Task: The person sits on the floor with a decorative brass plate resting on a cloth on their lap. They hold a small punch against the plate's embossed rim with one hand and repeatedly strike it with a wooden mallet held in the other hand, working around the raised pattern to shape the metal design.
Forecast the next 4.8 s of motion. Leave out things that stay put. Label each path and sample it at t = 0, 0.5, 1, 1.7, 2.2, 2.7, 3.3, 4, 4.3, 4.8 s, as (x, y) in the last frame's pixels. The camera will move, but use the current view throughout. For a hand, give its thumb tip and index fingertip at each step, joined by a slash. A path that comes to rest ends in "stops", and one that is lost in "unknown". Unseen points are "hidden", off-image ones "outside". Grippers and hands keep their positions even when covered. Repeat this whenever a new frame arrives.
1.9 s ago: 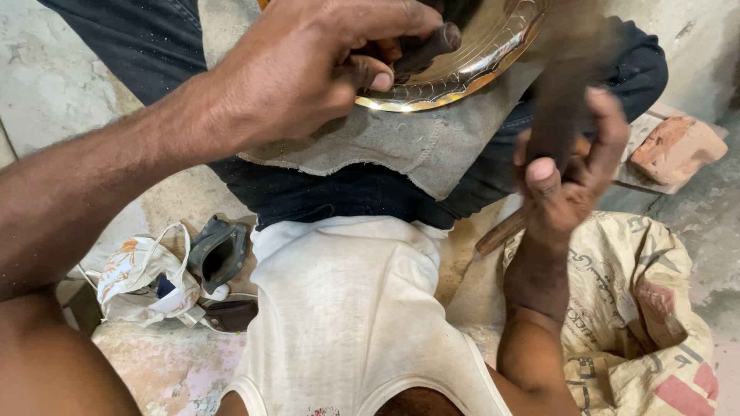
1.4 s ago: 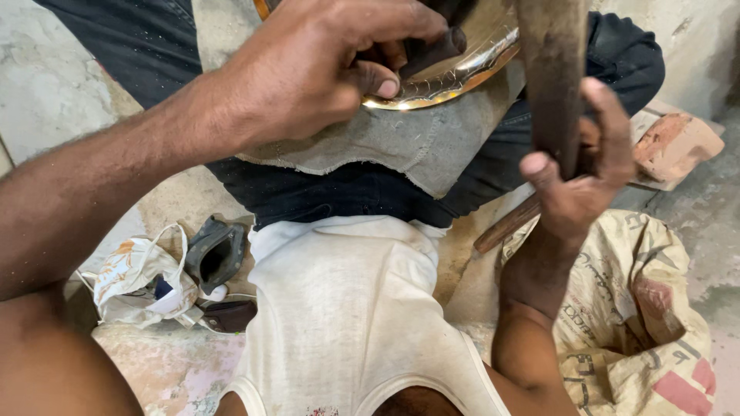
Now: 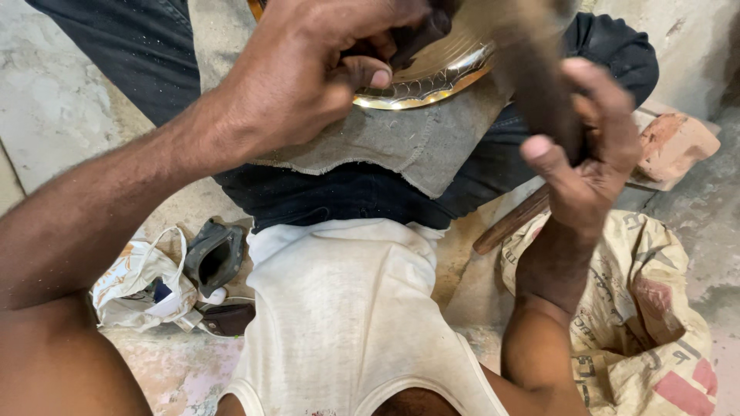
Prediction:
flat wooden mallet: (523, 40) (585, 39) (477, 45) (667, 38) (567, 42) (492, 44) (560, 43) (494, 36) (500, 21) (568, 30)
left hand: (387, 62)/(418, 20) (381, 56)/(423, 19) (382, 70)/(423, 19) (396, 76)/(429, 22) (398, 72)/(425, 22) (396, 67)/(428, 16) (391, 63)/(422, 22) (390, 72)/(430, 16) (400, 71)/(431, 8) (399, 68)/(427, 1)
right hand: (529, 137)/(580, 85) (533, 139)/(588, 70) (513, 151)/(552, 91) (578, 137)/(641, 78) (548, 139)/(593, 68) (539, 138)/(582, 70) (534, 135)/(588, 66) (544, 131)/(600, 60) (546, 127)/(614, 48) (556, 126)/(598, 56)

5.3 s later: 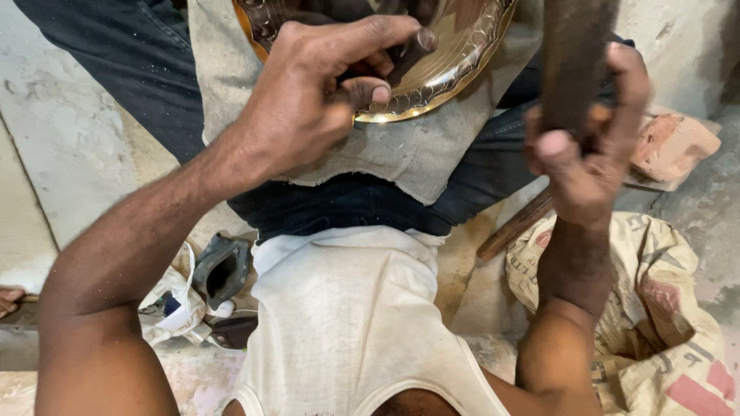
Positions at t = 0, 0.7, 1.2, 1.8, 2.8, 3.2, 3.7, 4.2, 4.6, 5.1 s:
flat wooden mallet: (576, 40) (499, 65) (541, 48) (535, 50) (482, 13) (458, 30) (476, 47) (483, 18) (576, 3) (471, 21)
right hand: (544, 133)/(598, 57) (542, 143)/(573, 80) (549, 129)/(598, 63) (555, 128)/(595, 62) (539, 132)/(583, 64) (530, 139)/(572, 61) (527, 164)/(556, 101) (560, 129)/(609, 59) (548, 121)/(593, 39) (543, 125)/(589, 46)

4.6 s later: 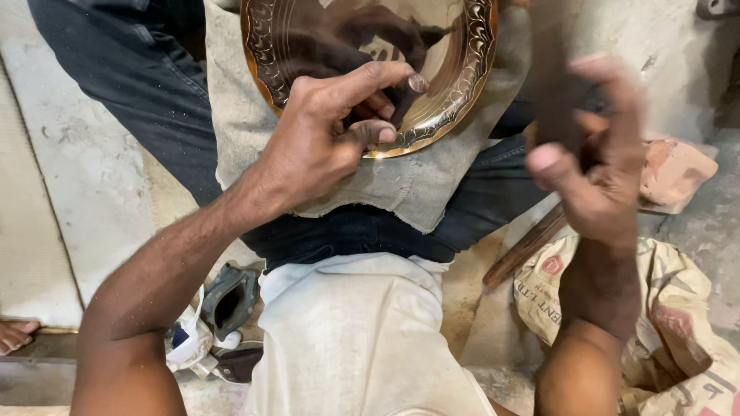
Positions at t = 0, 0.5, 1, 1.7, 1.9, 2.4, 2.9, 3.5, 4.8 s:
flat wooden mallet: (553, 52) (460, 70) (488, 67) (521, 65) (588, 59) (574, 63) (533, 59) (581, 51) (469, 65)
small dark metal punch: (406, 102) (404, 105) (408, 102) (414, 110) (418, 110) (415, 103) stops
left hand: (393, 130)/(411, 77) (393, 128)/(410, 78) (397, 129)/(414, 75) (396, 135)/(424, 83) (396, 131)/(430, 84) (402, 131)/(423, 73) (403, 127)/(428, 75) (402, 125)/(429, 74) (404, 128)/(424, 79)
right hand: (538, 156)/(573, 82) (533, 159)/(569, 89) (541, 165)/(570, 99) (552, 168)/(585, 99) (565, 159)/(606, 97) (554, 160)/(584, 86) (554, 157)/(580, 94) (553, 163)/(591, 88) (554, 150)/(591, 84)

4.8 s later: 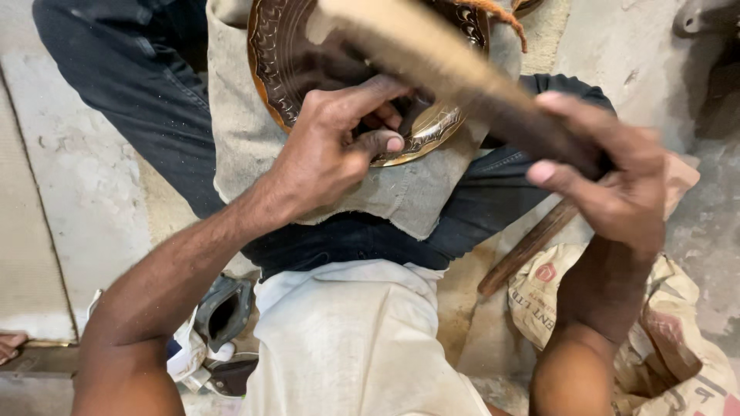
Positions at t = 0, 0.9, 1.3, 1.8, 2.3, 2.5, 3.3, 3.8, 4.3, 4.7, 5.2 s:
flat wooden mallet: (460, 79) (481, 76) (460, 82) (538, 67) (576, 23) (514, 38) (429, 113) (423, 109) (540, 104) (536, 115) (435, 118)
small dark metal punch: (413, 113) (411, 115) (409, 120) (413, 120) (346, 68) (334, 23) (381, 131) (378, 127) (385, 123) (384, 124) (380, 129)
left hand: (399, 138)/(418, 92) (398, 137)/(418, 88) (402, 141)/(417, 100) (401, 145)/(419, 92) (343, 95)/(343, 38) (335, 77)/(348, 1) (358, 139)/(394, 105) (368, 141)/(393, 91) (364, 136)/(397, 88) (363, 136)/(396, 92) (353, 135)/(397, 99)
right hand: (542, 159)/(574, 97) (536, 168)/(561, 108) (536, 167)/(570, 99) (540, 176)/(566, 113) (476, 92)/(547, 42) (445, 139)/(492, 108) (475, 204)/(488, 156) (472, 204)/(488, 159) (478, 210)/(497, 172) (475, 213)/(492, 174) (464, 220)/(482, 180)

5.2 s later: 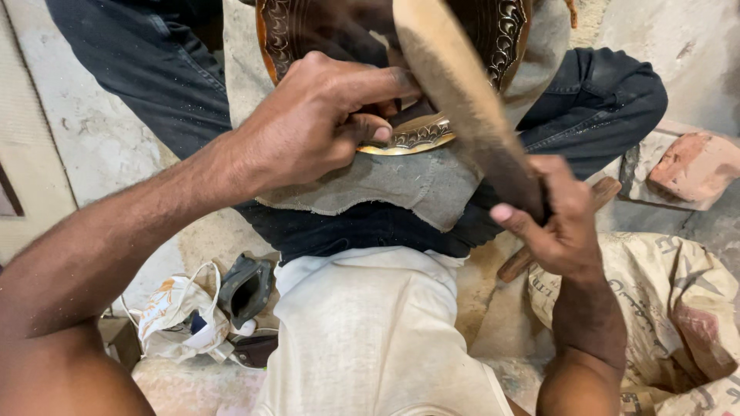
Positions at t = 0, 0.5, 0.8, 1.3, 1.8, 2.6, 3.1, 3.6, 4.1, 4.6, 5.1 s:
flat wooden mallet: (465, 98) (674, 123) (667, 130) (478, 99) (560, 100) (576, 88) (519, 47) (531, 53) (545, 55) (511, 65) (605, 56)
small dark metal punch: (407, 113) (423, 118) (422, 114) (420, 114) (425, 112) (403, 74) (419, 91) (414, 90) (417, 92) (421, 95) (423, 96)
left hand: (378, 119)/(427, 80) (400, 136)/(438, 90) (403, 129)/(438, 77) (396, 118)/(440, 75) (400, 120)/(440, 77) (411, 109)/(432, 43) (412, 116)/(424, 63) (409, 116)/(421, 65) (409, 119)/(421, 69) (411, 121)/(431, 68) (414, 120)/(425, 83)
right hand: (492, 208)/(514, 167) (536, 209)/(549, 180) (520, 206)/(538, 177) (496, 216)/(520, 183) (499, 219)/(524, 192) (538, 185)/(567, 161) (535, 132)/(606, 35) (538, 137)/(587, 70) (533, 149)/(588, 73) (538, 163)/(580, 99) (546, 152)/(615, 84)

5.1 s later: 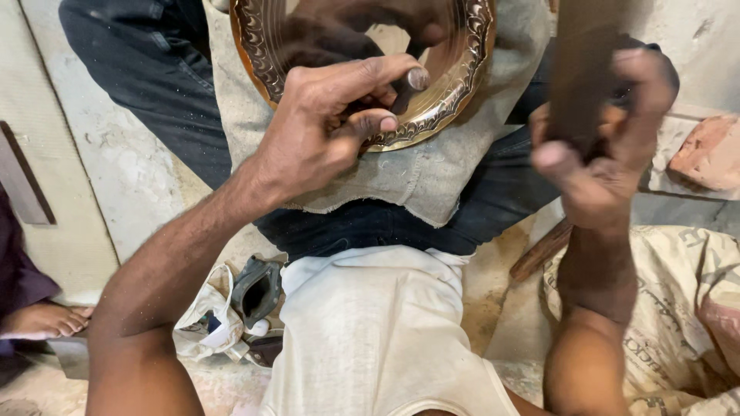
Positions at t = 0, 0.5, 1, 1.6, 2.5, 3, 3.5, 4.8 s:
flat wooden mallet: (587, 40) (596, 47) (588, 50) (562, 58) (603, 42) (563, 31) (500, 43) (474, 63)
left hand: (399, 118)/(407, 80) (401, 119)/(419, 69) (400, 120)/(422, 65) (393, 116)/(426, 58) (402, 125)/(426, 72) (386, 107)/(400, 55) (381, 104)/(400, 56) (384, 111)/(410, 54)
right hand: (534, 143)/(600, 68) (535, 153)/(601, 82) (534, 159)/(592, 90) (531, 169)/(584, 103) (522, 183)/(585, 122) (554, 146)/(623, 74) (527, 143)/(573, 73) (518, 172)/(561, 96)

